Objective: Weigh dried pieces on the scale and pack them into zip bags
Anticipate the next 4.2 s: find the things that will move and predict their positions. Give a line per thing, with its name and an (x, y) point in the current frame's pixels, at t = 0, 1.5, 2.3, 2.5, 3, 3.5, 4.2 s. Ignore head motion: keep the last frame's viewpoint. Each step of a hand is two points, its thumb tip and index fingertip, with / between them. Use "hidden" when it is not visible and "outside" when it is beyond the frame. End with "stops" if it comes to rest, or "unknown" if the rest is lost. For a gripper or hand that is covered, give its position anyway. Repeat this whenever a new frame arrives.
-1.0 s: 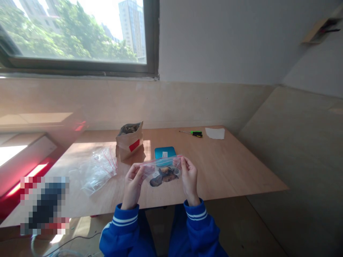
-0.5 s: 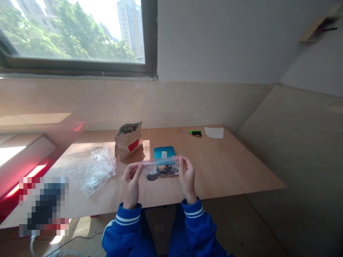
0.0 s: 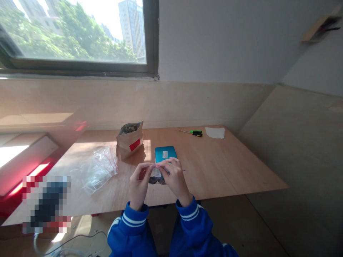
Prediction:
clear zip bag of dried pieces: (158, 175) (152, 173) (150, 179) (148, 179) (149, 180) (149, 180) (144, 181)
left hand: (152, 168)/(152, 167) (150, 167)/(149, 166) (148, 171)/(148, 170) (143, 170)/(143, 170) (148, 172)/(148, 171) (144, 169)/(144, 170) (138, 168)/(137, 168)
right hand: (156, 166)/(155, 168) (156, 164)/(153, 169) (151, 170)/(146, 173) (152, 172)/(149, 176) (151, 172)/(147, 168) (152, 172)/(151, 176) (155, 174)/(152, 177)

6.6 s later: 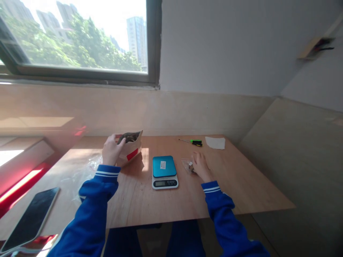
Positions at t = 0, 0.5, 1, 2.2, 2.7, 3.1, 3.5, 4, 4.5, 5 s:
brown paper pouch: (129, 148) (135, 162) (136, 163) (135, 158) (140, 160) (139, 161) (137, 162) (133, 164) stops
brown dried slice: hidden hidden hidden hidden hidden hidden hidden hidden (137, 172) (163, 166)
left hand: (125, 139)/(122, 136) (137, 170)/(136, 173) (139, 174)/(138, 176) (126, 154)/(126, 155) (133, 164)/(132, 165) (137, 167)/(135, 169) (133, 170)/(131, 171) (130, 175)/(130, 176) (129, 166)/(129, 167) (125, 165)/(124, 165)
right hand: (191, 156)/(191, 153) (147, 172)/(141, 170) (142, 168)/(139, 167) (167, 170)/(171, 157) (147, 171)/(139, 171) unknown

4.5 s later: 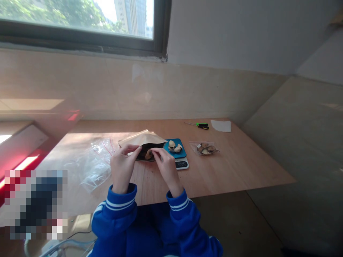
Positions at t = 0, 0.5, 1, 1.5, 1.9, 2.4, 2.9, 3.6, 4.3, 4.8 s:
brown dried slice: (149, 154) (172, 149) (176, 154) stops
small bunch of brown dried slices: hidden hidden hidden hidden (167, 166) (167, 151) stops
left hand: (140, 148)/(139, 149) (136, 146)/(134, 147) (143, 153)/(141, 153) (144, 159)/(142, 158) (137, 155)/(134, 154) (130, 153)/(128, 152) (134, 158)/(131, 157) (138, 160)/(135, 159) (128, 161)/(128, 157) (109, 173)/(105, 169)
right hand: (154, 152)/(149, 150) (174, 148)/(172, 148) (157, 166)/(145, 166) (147, 161)/(146, 154) (166, 172)/(167, 161) (166, 154)/(166, 145) (135, 190)/(127, 196) (147, 164)/(142, 158) (157, 184)/(151, 179) (161, 181)/(156, 179)

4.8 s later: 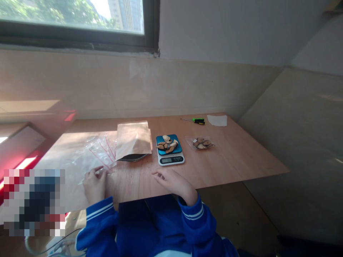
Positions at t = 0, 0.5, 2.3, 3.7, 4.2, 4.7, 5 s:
clear zip bag with red seal: (105, 163) hidden (123, 162) (160, 165) (141, 150) (151, 155) (157, 159)
brown dried slice: (171, 148) (171, 150) (195, 158) hidden hidden hidden hidden
right hand: (157, 175)/(152, 174) (172, 153)/(170, 150) (196, 158)/(196, 160) (170, 164)/(172, 170) (195, 159)/(191, 159) (172, 153)/(172, 140) (172, 152)/(171, 144)

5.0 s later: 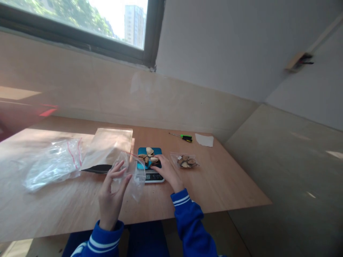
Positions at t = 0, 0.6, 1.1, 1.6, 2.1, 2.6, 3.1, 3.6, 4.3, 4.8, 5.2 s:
clear zip bag with red seal: (130, 173) (137, 180) (133, 184) (129, 182) (131, 182) (130, 185) (129, 186) (145, 178) (142, 190) (146, 192) (143, 191)
handful of pale dried slices: (152, 155) (148, 159) hidden hidden hidden hidden (125, 181) (145, 180) (142, 192) (146, 195) (142, 194)
small bunch of brown dried slices: (143, 159) hidden hidden (140, 160) (131, 167) (129, 177) hidden hidden hidden hidden hidden
left hand: (130, 177)/(125, 173) (137, 180)/(133, 178) (129, 183)/(124, 185) (125, 182)/(119, 184) (129, 183)/(122, 185) (127, 185)/(119, 187) (128, 183)/(119, 187) (139, 186)/(136, 174) (122, 179)/(126, 181) (123, 180)/(126, 181) (130, 182)/(133, 186)
right hand: (152, 167)/(152, 158) (147, 156)/(143, 155) (145, 157)/(136, 157) (140, 164)/(136, 158) (140, 153)/(138, 149) (148, 154)/(147, 149) (146, 173)/(147, 160) (160, 172)/(154, 166) (166, 177)/(155, 173) (173, 178)/(165, 181) (150, 173)/(144, 175)

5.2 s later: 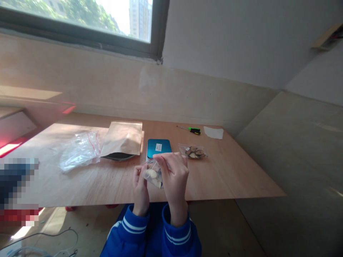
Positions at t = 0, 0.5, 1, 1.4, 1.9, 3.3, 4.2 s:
clear zip bag with red seal: (154, 173) (157, 176) (155, 175) (154, 175) (150, 180) stops
handful of pale dried slices: (153, 173) (157, 180) (153, 179) (151, 182) hidden (152, 179) (153, 180)
left hand: (142, 167)/(145, 170) (132, 166)/(135, 169) (134, 164)/(135, 167) (136, 166)/(136, 167) (144, 170)/(146, 169) (148, 170)/(146, 168) (147, 171)/(147, 168)
right hand: (159, 156)/(154, 159) (186, 161)/(178, 164) (181, 161)/(173, 166) (172, 165)/(170, 153) (151, 169)/(151, 173) (156, 166)/(152, 171) (162, 168)/(153, 171)

